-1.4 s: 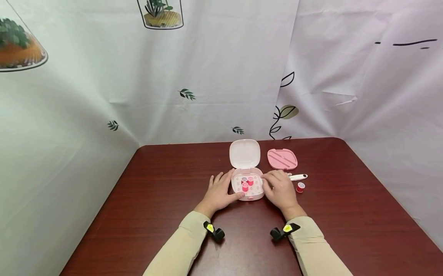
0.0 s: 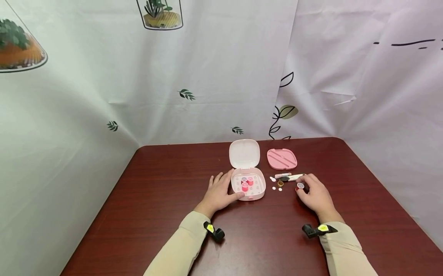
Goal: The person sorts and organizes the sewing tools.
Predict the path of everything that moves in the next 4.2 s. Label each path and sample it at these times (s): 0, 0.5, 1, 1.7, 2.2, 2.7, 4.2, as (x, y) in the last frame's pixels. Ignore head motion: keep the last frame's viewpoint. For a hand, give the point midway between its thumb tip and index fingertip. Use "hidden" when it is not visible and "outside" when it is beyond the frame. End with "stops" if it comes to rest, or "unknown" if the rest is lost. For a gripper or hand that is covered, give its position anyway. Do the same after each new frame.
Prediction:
dark red thread spool: (300, 186) (298, 185) (278, 183) (258, 183) (255, 185) stops
right hand: (298, 187) (296, 187) (275, 183) (254, 184) (250, 186) stops

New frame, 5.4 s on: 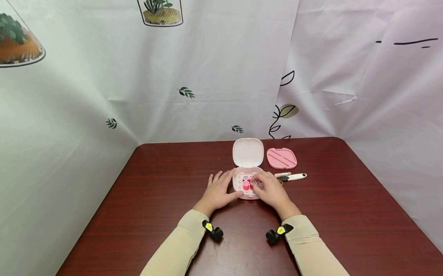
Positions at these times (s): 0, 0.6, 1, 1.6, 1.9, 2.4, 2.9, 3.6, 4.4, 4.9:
pink insert tray: (282, 158) (282, 158) (282, 158) (282, 158) (282, 158) (279, 158) (281, 159) (282, 153) (271, 153) (255, 165)
right hand: (251, 185) (251, 186) (252, 185) (268, 168) (277, 160) (283, 156) (287, 159) (285, 156) (275, 156) (261, 170)

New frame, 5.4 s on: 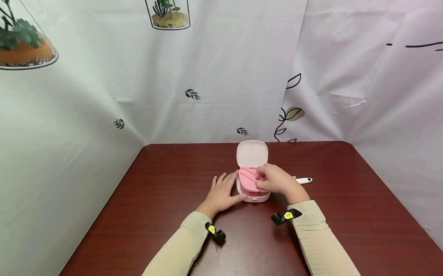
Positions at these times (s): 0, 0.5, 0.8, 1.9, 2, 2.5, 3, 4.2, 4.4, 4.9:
white thread snips with black tip: (302, 180) (302, 180) (302, 180) (302, 180) (302, 180) (302, 180) (302, 180) (296, 181) (294, 181) (292, 179)
right hand: (256, 183) (255, 187) (254, 187) (253, 187) (252, 188) (265, 170) (268, 171) (298, 181) stops

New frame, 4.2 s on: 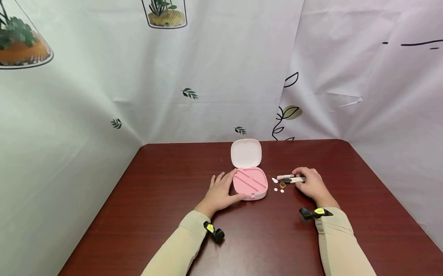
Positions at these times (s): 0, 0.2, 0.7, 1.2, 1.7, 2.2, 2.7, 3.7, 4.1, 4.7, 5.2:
white thread snips with black tip: (293, 179) (292, 180) (290, 177) (281, 174) (269, 174) (257, 179) (253, 180) stops
right hand: (296, 180) (296, 180) (293, 179) (285, 178) (273, 179) (260, 184) (255, 186) (253, 185) (262, 177) (284, 175) (284, 176)

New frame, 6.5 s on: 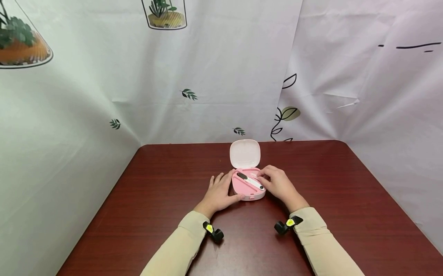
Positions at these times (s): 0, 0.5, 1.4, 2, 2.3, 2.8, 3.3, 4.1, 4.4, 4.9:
small white needle threader: (274, 180) (274, 180) (274, 180) (274, 180) (274, 180) (274, 179) (275, 178) (265, 174) (253, 178) (245, 187)
right hand: (256, 179) (256, 180) (257, 176) (268, 179) (268, 183) (272, 182) (275, 182) (262, 176) (251, 182) (243, 190)

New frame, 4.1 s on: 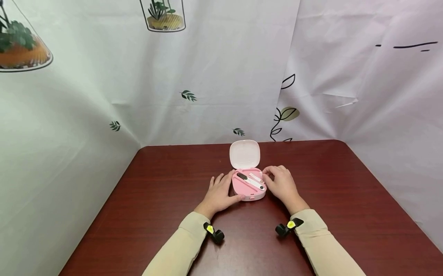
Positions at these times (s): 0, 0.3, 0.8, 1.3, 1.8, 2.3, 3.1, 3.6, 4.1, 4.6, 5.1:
small white needle threader: (264, 174) (253, 178) (245, 188) stops
small white button: hidden hidden (281, 191) (281, 191) (281, 191) (281, 191) (281, 191) (279, 189) (273, 176) (256, 176) (256, 174)
right hand: (262, 176) (251, 182) (243, 190) (245, 188) (266, 180) (267, 192) (274, 189) (276, 189) (270, 178) (255, 179) (254, 177)

